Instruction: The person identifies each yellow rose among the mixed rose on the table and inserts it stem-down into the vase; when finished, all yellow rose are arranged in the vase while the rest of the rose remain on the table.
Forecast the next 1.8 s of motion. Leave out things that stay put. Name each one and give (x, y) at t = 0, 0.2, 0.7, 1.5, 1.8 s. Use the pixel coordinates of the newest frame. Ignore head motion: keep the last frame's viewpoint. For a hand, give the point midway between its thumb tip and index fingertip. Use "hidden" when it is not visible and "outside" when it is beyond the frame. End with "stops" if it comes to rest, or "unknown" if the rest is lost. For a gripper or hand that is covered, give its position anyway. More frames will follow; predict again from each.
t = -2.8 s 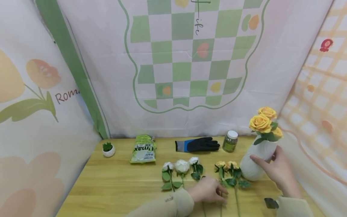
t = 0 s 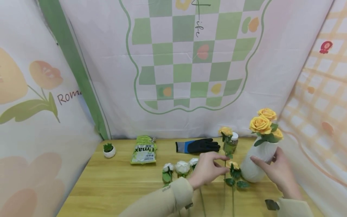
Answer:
yellow rose: (226, 132) (225, 115) (228, 83) (248, 64) hidden
left hand: (238, 164) (240, 150) (251, 120) (268, 104) unknown

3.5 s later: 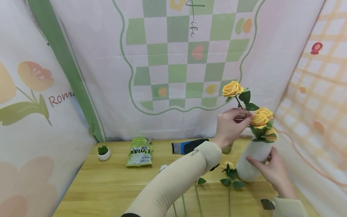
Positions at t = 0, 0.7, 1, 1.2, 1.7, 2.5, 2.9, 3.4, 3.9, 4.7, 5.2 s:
yellow rose: (233, 89) (233, 96) (224, 98) (231, 103) (247, 113) stops
left hand: (260, 116) (257, 118) (255, 122) (258, 129) (264, 137) (259, 139) (249, 151) (243, 170) (242, 187) (242, 195) (241, 193)

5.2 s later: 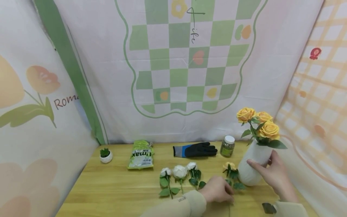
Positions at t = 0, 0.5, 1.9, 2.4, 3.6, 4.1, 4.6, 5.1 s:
yellow rose: (229, 166) (227, 148) (213, 99) (222, 89) (240, 86) (247, 92) (246, 100) (244, 105)
left hand: (242, 197) (238, 179) (237, 132) (247, 124) (259, 118) (264, 124) (264, 130) (262, 133)

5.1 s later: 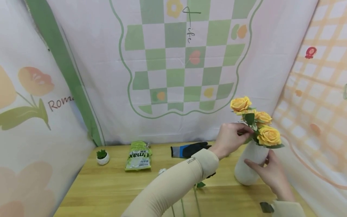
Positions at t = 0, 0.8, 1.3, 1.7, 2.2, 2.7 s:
yellow rose: (241, 105) (251, 112) (252, 115) (253, 118) stops
left hand: (259, 133) (260, 127) (261, 131) (252, 139) (225, 150) (195, 160)

